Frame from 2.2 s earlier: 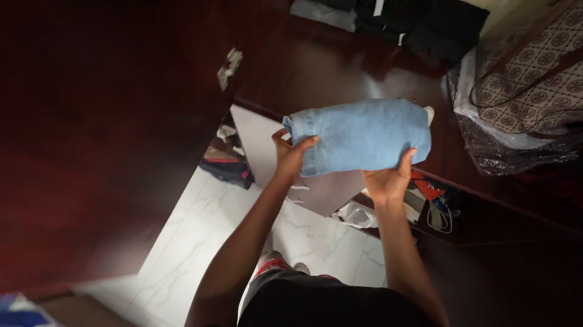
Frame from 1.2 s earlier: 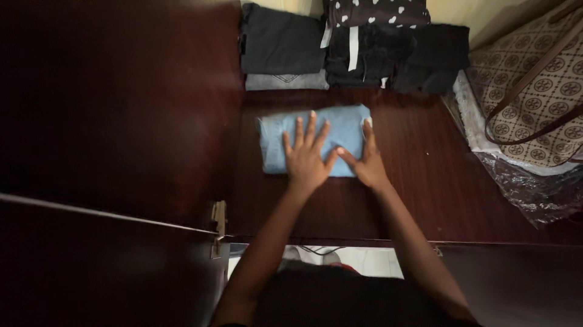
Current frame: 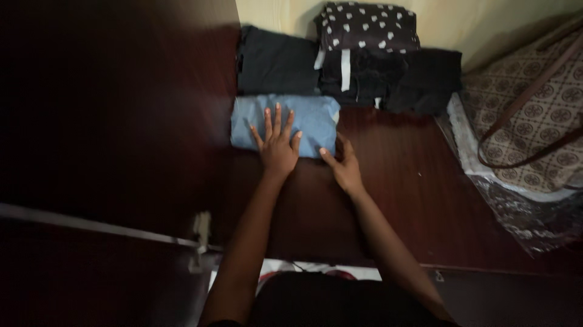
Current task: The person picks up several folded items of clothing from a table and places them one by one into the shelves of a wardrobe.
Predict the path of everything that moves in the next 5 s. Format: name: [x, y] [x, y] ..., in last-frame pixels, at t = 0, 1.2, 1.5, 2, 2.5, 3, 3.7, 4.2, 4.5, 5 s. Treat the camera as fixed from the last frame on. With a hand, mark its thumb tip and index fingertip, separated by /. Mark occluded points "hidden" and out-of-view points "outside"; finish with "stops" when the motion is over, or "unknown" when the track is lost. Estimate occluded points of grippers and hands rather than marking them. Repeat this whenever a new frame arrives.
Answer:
pale blue folded jeans with white lining: [285, 124] outside hidden hidden hidden hidden hidden hidden hidden hidden
left hand: [302, 134]/[292, 112] outside outside outside outside outside outside outside outside outside
right hand: [321, 150]/[337, 133] outside outside outside outside outside outside outside outside outside

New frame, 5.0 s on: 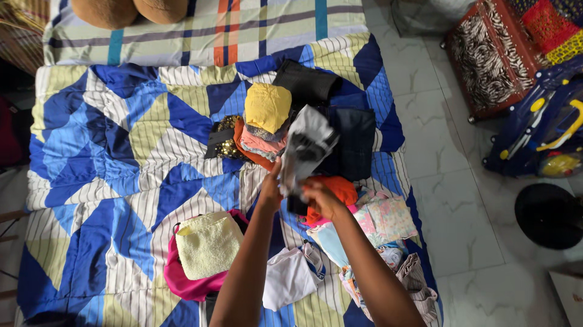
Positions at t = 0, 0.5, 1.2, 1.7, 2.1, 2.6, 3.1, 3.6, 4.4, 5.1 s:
grey and black garment: [306, 148] [250, 181] [236, 189] stops
dark grey-blue folded jeans: [353, 143] [353, 143] [353, 147] [365, 150] [311, 171] [270, 199] [259, 218] [245, 234] [185, 269] hidden
navy folded jeans with stitched pocket: hidden [314, 129] [314, 129] [314, 129] [314, 129] [311, 141] [304, 150] [296, 160] outside outside
left hand: [283, 165]/[283, 173] [239, 198]/[239, 191] [314, 174]/[303, 164] [336, 163]/[325, 152] [308, 174]/[306, 162] [260, 198]/[263, 192] [248, 218]/[254, 210] [234, 235]/[240, 226] outside/[177, 315] outside
right hand: [305, 192]/[301, 183] [323, 161]/[331, 158] [356, 164]/[357, 168] [371, 169]/[371, 157] [331, 185]/[319, 180] [314, 156]/[322, 156] [315, 161]/[321, 161] [314, 171]/[313, 162] [258, 318]/[249, 292] outside

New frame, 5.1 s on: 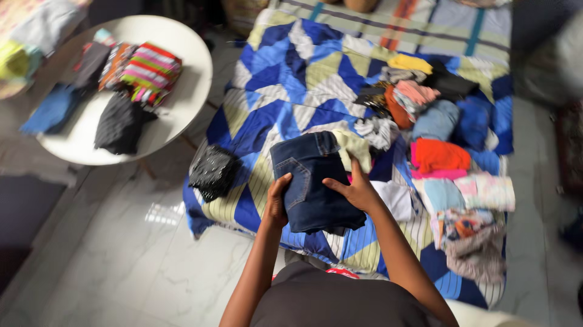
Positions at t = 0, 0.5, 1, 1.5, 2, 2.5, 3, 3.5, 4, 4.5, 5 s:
navy folded jeans with stitched pocket: [316, 182] [219, 222] [27, 262] outside outside outside [67, 105] [70, 106] [75, 110] [81, 113] [81, 113]
medium blue folded jeans: [51, 109] [51, 109] [51, 109] [51, 109] [51, 109] [51, 109] [51, 109] [51, 109] [68, 114] [45, 102] [45, 102]
left hand: [289, 176]/[299, 173] [213, 220]/[227, 205] [55, 258]/[80, 233] outside outside outside/[13, 108] [71, 106]/[75, 115] [66, 110]/[68, 98] [63, 120]/[50, 117] [46, 96]/[35, 82] [90, 125]/[91, 114]
right hand: [325, 182]/[346, 148] [232, 255]/[207, 217] [79, 283]/[44, 253] outside outside outside [55, 123]/[68, 104] [74, 122]/[85, 109] [64, 114]/[76, 105] [55, 108]/[72, 97] [124, 148]/[131, 146]

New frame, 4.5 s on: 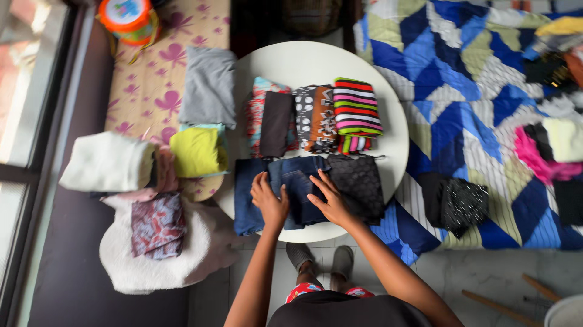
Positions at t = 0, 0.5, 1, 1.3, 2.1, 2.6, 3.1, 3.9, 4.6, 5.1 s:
left hand: [283, 186]/[265, 173] [424, 212]/[419, 198] outside outside outside outside outside outside/[582, 87] outside outside
right hand: [309, 198]/[310, 177] [444, 223]/[438, 217] outside outside outside outside outside outside outside outside

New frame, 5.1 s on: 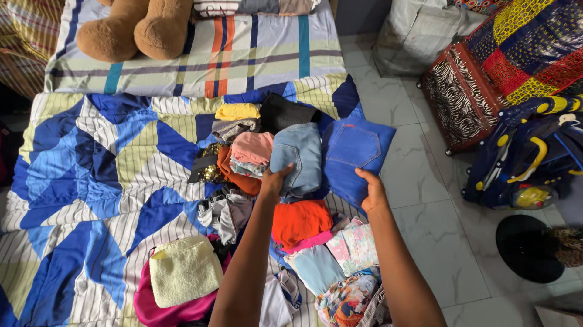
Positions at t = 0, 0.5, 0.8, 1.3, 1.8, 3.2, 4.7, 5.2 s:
royal blue folded jeans: [355, 159] [343, 164] [345, 158] [308, 216] outside outside hidden hidden
light blue folded jeans with pocket: [297, 160] [295, 174] [299, 162] [274, 206] outside outside hidden hidden
left hand: [291, 166]/[290, 163] [294, 178]/[288, 180] [301, 169]/[299, 170] [285, 222]/[293, 224] outside outside unknown
right hand: [358, 171]/[354, 166] [350, 177]/[345, 172] [355, 176]/[351, 170] [322, 244]/[355, 203] outside unknown

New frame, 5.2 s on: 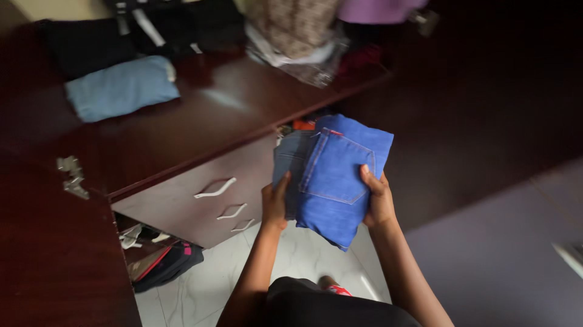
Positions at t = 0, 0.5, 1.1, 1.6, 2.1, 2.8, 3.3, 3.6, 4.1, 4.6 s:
royal blue folded jeans: [344, 179] [272, 29] outside [38, 12] [36, 11] outside stops
light blue folded jeans with pocket: [291, 168] [198, 106] [133, 122] [122, 127] [123, 129] [140, 117] [91, 22] [86, 52] [56, 35] [77, 54]
medium blue folded jeans: hidden hidden hidden hidden hidden [25, 69] outside outside outside outside
left hand: [286, 175]/[294, 174] [180, 117]/[187, 118] [117, 123]/[119, 135] [97, 128]/[106, 140] [102, 131]/[113, 142] [89, 129]/[120, 132] [116, 122]/[110, 118] stops
right hand: [364, 166]/[357, 154] [306, 58]/[289, 66] [209, 55]/[207, 56] [120, 64]/[133, 61] [118, 70]/[130, 78] [130, 98]/[132, 94] [100, 25]/[107, 24] [86, 60]/[112, 53] [67, 28]/outside [85, 58]/[85, 30]

